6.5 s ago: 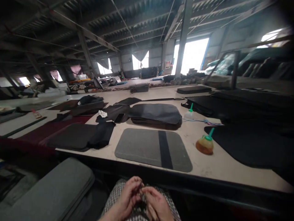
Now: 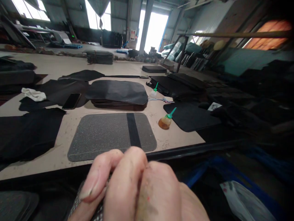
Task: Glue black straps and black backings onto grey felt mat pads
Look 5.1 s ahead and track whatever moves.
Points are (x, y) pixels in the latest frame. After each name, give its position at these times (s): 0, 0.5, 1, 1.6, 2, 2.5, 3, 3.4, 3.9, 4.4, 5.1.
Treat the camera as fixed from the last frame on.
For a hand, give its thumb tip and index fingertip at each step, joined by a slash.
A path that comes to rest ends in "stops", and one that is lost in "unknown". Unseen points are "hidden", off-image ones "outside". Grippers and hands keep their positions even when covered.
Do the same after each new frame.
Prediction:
black fabric strap: hidden hidden hidden hidden (40, 129) (6, 102) (90, 159) (104, 147) (103, 139) stops

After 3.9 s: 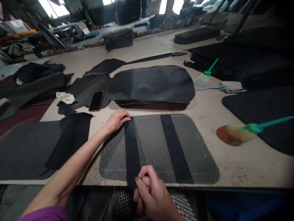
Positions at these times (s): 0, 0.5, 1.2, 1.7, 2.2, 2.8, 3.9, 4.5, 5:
black fabric strap: (132, 153) (132, 153) (133, 153) (131, 149) (129, 148) (128, 146) (127, 147) stops
left hand: (130, 119)/(128, 119) (130, 122)/(128, 121) (130, 122)/(129, 122) (130, 118)/(129, 117) (130, 118)/(130, 119) (130, 132)/(130, 123) (115, 116)/(117, 114) (114, 144)/(117, 137) (114, 159)/(118, 152)
right hand: (134, 175)/(139, 180) (134, 177)/(137, 186) (135, 179)/(138, 186) (133, 170)/(136, 174) (130, 170)/(134, 171) (128, 177)/(131, 175) (128, 179)/(126, 184) (143, 179)/(133, 173) (132, 188)/(129, 183)

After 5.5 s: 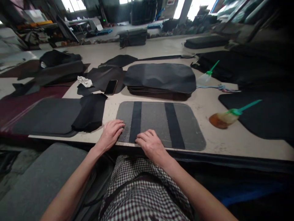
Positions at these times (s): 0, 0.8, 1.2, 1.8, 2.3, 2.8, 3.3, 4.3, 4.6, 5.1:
left hand: (122, 129)/(125, 126) (136, 102)/(136, 102) (136, 101)/(135, 101) (135, 101)/(135, 101) (133, 105)/(139, 103) (131, 101)/(130, 97) (130, 117)/(132, 113) (134, 142)/(135, 142) (135, 143)/(136, 142) (133, 141)/(132, 134)
right hand: (138, 142)/(136, 143) (139, 142)/(137, 141) (139, 143)/(137, 142) (139, 142)/(138, 142) (139, 143)/(140, 144) (178, 147)/(170, 142) (206, 151)/(201, 145) (195, 155)/(189, 149) (197, 155)/(190, 149) (257, 142)/(258, 133)

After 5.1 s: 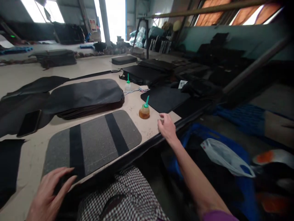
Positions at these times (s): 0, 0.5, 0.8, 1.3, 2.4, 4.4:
black backing sheet: (163, 99) (165, 98) (165, 98) (172, 95) (180, 104) (172, 188)
left hand: (72, 181)/(72, 171) (85, 173)/(87, 163) (91, 175)/(94, 163) (98, 173)/(101, 163) (145, 154)/(144, 150) unknown
right hand: (160, 121)/(159, 115) (161, 111)/(160, 109) (164, 109)/(163, 106) (168, 100)/(171, 102) (175, 116)/(182, 122) (147, 182)/(144, 171)

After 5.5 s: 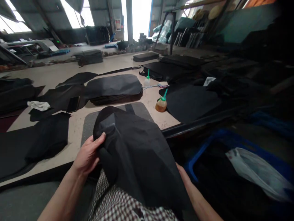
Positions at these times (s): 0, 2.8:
black backing sheet: (138, 160) (119, 124)
left hand: (107, 135)/(108, 133) (89, 128)/(84, 123)

